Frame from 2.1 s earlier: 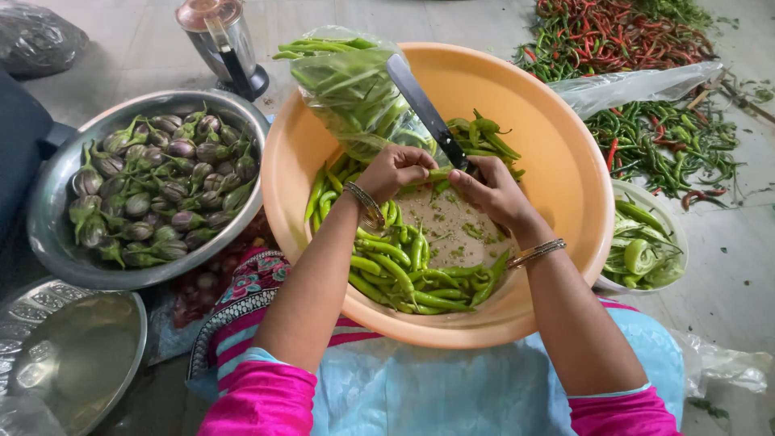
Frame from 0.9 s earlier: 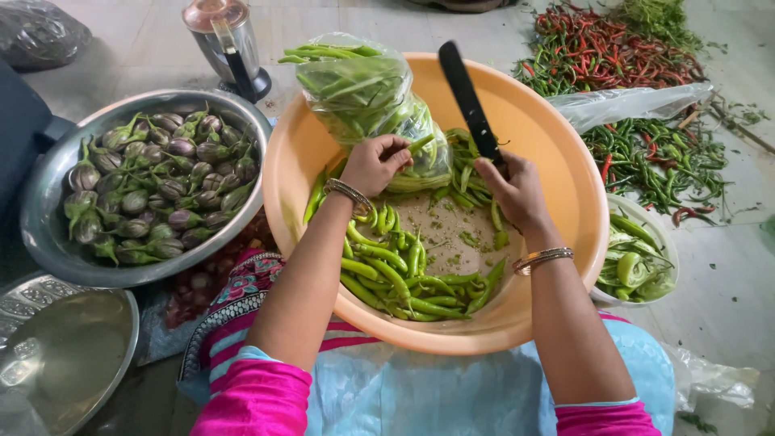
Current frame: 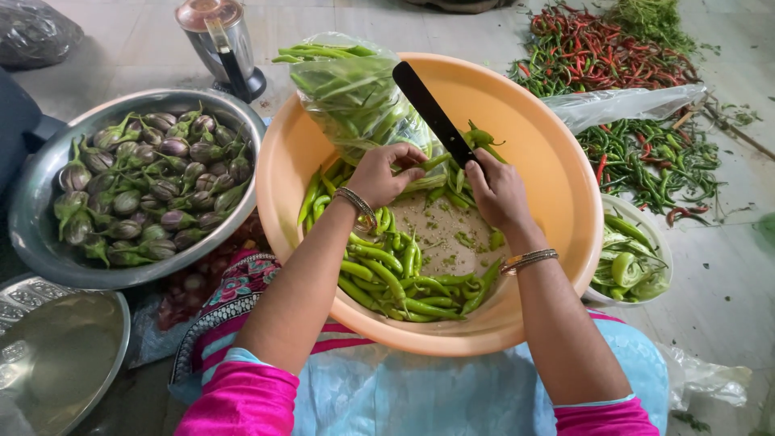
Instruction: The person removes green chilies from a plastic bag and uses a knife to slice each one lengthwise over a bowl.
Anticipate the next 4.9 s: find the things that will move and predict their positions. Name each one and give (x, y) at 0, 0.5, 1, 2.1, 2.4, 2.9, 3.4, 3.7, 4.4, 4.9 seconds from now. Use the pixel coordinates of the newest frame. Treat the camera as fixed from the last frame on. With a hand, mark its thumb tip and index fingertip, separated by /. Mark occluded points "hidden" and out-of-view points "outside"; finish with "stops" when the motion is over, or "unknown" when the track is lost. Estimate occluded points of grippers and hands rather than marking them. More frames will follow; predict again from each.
long green chili: (434, 162) (433, 161) (433, 163) (444, 162) (445, 161) (451, 160) (463, 150) (468, 149) (477, 145) (483, 127)
left hand: (423, 176)/(425, 163) (424, 174)/(426, 161) (427, 176)/(427, 164) (429, 179)/(422, 165) (427, 178)/(425, 167) (430, 184)/(423, 172) (424, 169)/(424, 168) (427, 168)/(429, 168) (437, 167)/(434, 160) (446, 165)/(441, 157)
right hand: (470, 164)/(473, 167) (472, 163)/(474, 167) (467, 165)/(466, 166) (471, 164)/(468, 173) (457, 169)/(456, 167) (456, 171)/(455, 170) (466, 163)/(464, 159) (458, 168)/(458, 168) (453, 169)/(452, 170) (458, 165)/(455, 169)

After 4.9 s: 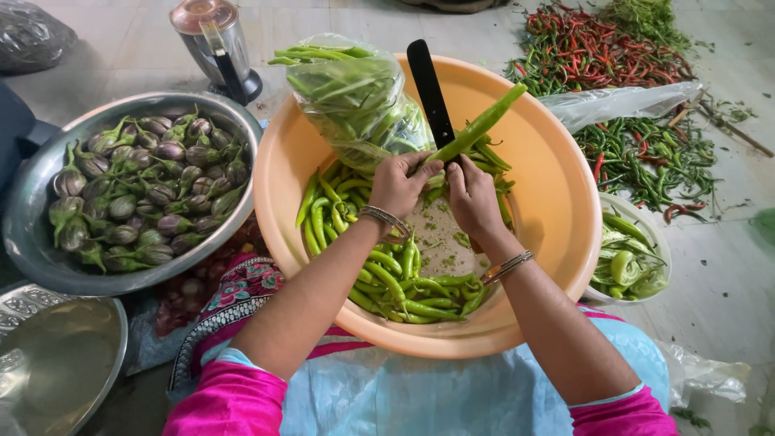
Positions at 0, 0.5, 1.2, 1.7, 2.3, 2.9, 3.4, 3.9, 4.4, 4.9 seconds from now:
black-bladed knife with wooden handle: (442, 133) (441, 138) (450, 135) (456, 134) (456, 138) (448, 145) stops
long green chili: (477, 126) (479, 128) (492, 149) (495, 134) (499, 141) (493, 135) (501, 127) (500, 157) (502, 140) (502, 133)
left hand: (441, 165)/(435, 157) (441, 163)/(441, 156) (429, 152)/(435, 143) (441, 155)/(441, 144) (444, 156)/(444, 150) (426, 139)/(428, 142) (439, 152)/(442, 155) (435, 147)/(440, 155) (436, 153)/(437, 162) (439, 159)/(440, 165)
right hand: (453, 164)/(450, 169) (448, 168)/(442, 168) (455, 165)/(450, 179) (456, 161)/(449, 177) (457, 165)/(450, 178) (451, 171)/(443, 180) (456, 169)/(444, 177) (454, 171)/(444, 171) (451, 171)/(442, 181) (454, 169)/(445, 184)

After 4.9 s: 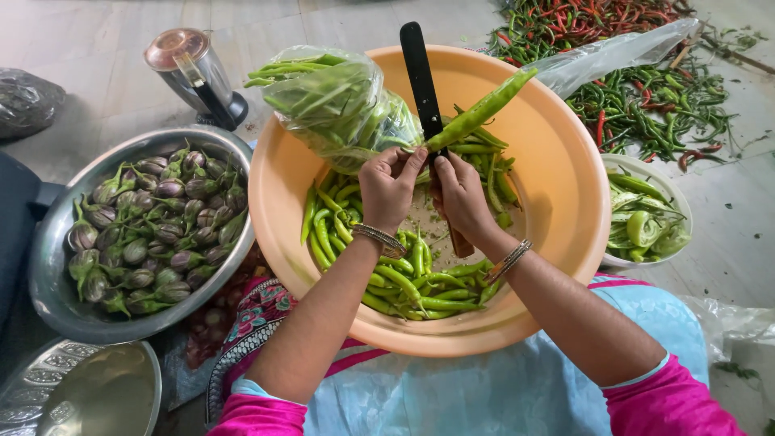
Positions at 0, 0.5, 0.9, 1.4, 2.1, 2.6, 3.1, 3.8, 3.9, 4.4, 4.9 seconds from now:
black-bladed knife with wooden handle: (434, 133) (428, 132) (434, 130) (430, 133) (429, 132) (428, 132) (428, 135) (430, 138) (430, 139) (430, 142) (426, 147)
long green chili: (481, 111) (483, 127) (487, 139) (485, 140) (488, 144) (483, 144) (484, 145) (479, 144) (478, 144) (473, 137) (466, 144)
left hand: (420, 150)/(423, 155) (414, 140)/(418, 147) (421, 145)/(429, 151) (416, 146)/(418, 155) (411, 146)/(418, 152) (415, 149)/(423, 156) (408, 147)/(416, 150) (415, 147)/(421, 160) (415, 147)/(421, 162) (416, 153)/(427, 158) (417, 155)/(427, 172)

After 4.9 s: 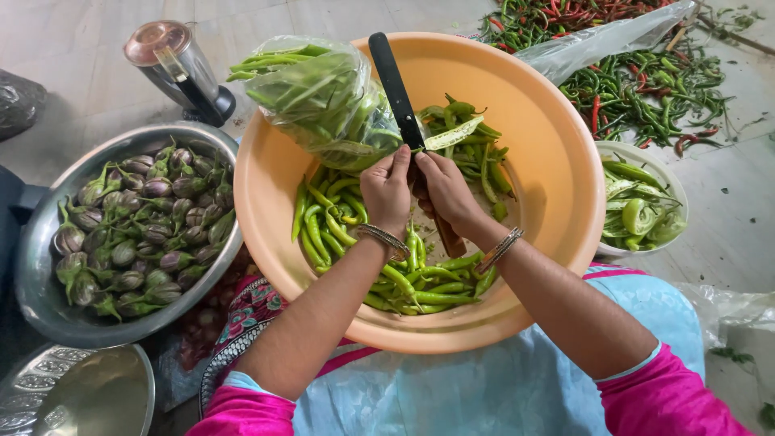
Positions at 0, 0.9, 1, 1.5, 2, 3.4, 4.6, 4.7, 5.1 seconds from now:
black-bladed knife with wooden handle: (413, 139) (536, 103) (529, 106) (476, 123) (434, 139) (403, 144) (413, 132) (415, 130) (424, 123)
long green chili: (454, 134) (439, 144) (439, 144) (439, 144) hidden hidden hidden hidden hidden
long green chili: hidden hidden hidden hidden hidden (390, 172) (398, 157) stops
left hand: (404, 147)/(416, 165) (424, 155)/(417, 143) (414, 169)/(408, 158) (325, 220)/(327, 207) (332, 233)/(325, 211) (378, 180)/(381, 167) (382, 162)/(386, 151) (382, 157)/(386, 150) (397, 174)/(393, 159)
right hand: (421, 153)/(415, 175) (534, 102)/(528, 122) (527, 101)/(525, 120) (462, 131)/(486, 147) (434, 164)/(452, 159) (406, 159)/(425, 182) (416, 148)/(428, 171) (418, 143)/(431, 170) (418, 145)/(434, 164)

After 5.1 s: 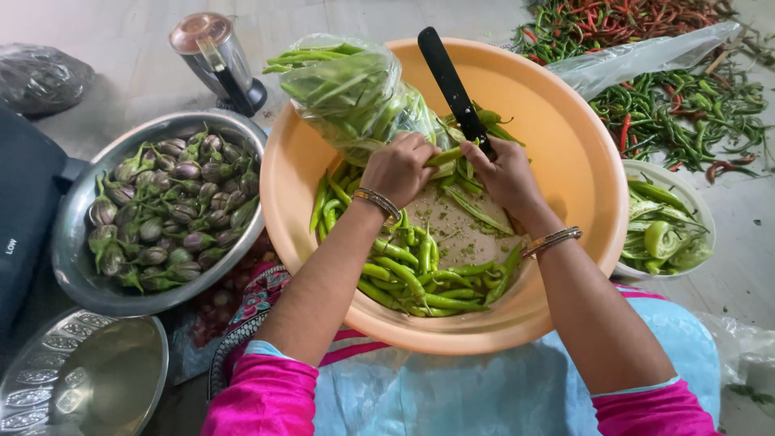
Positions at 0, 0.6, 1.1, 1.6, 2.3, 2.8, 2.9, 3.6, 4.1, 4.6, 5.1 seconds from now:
black-bladed knife with wooden handle: (470, 124) (461, 127) (439, 159) (487, 133) (461, 134) (460, 134) (468, 133) (459, 125) (447, 138) (442, 130) (453, 116)
long green chili: (444, 156) (421, 148) (394, 156) hidden hidden hidden hidden hidden hidden hidden hidden
long green chili: hidden hidden hidden hidden hidden hidden hidden hidden (428, 188) (429, 184) (433, 156)
left hand: (437, 171)/(435, 156) (412, 155)/(413, 148) (404, 163)/(390, 155) (469, 126)/(460, 127) (401, 194)/(399, 180) (385, 229)/(392, 212) (387, 231)/(395, 215) (397, 232)/(400, 219) (416, 198)/(418, 194) (422, 193)/(425, 187) (424, 171)/(419, 163)
right hand: (462, 144)/(474, 165) (464, 148)/(472, 175) (446, 186)/(465, 191) (483, 145)/(491, 151) (460, 161)/(479, 132) (470, 161)/(476, 129) (468, 154)/(475, 123) (471, 154)/(474, 128) (450, 161)/(451, 157) (449, 176)/(446, 170) (453, 159)/(458, 152)

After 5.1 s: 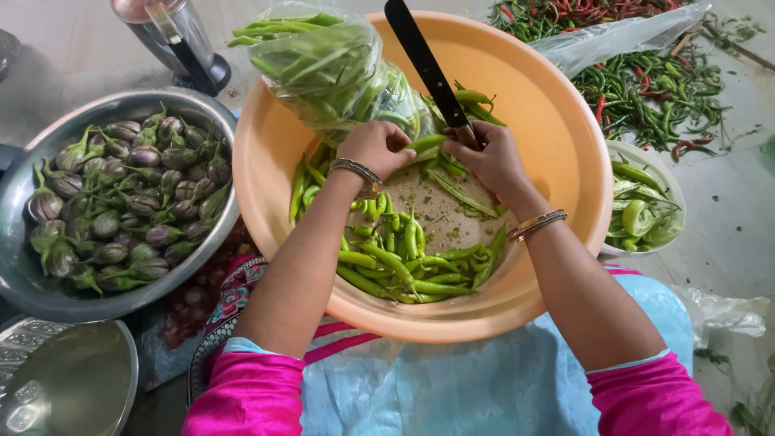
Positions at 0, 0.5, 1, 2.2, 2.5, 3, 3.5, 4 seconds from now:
black-bladed knife with wooden handle: (446, 102) (424, 124) (428, 121) (503, 92) (503, 93) (493, 92) (505, 91) (500, 93)
long green chili: (424, 144) (408, 114) (411, 105) (447, 136) (448, 136) (444, 139) stops
left hand: (415, 159)/(409, 151) (404, 129)/(389, 125) (401, 120)/(388, 122) (428, 151)/(430, 141) (428, 148)/(431, 140) (431, 147)/(423, 138) (433, 159)/(434, 119) (393, 166)/(408, 132)
right hand: (446, 147)/(450, 139) (448, 149)/(431, 112) (454, 148)/(438, 112) (473, 116)/(478, 118) (474, 117)/(477, 120) (461, 125)/(478, 128) stops

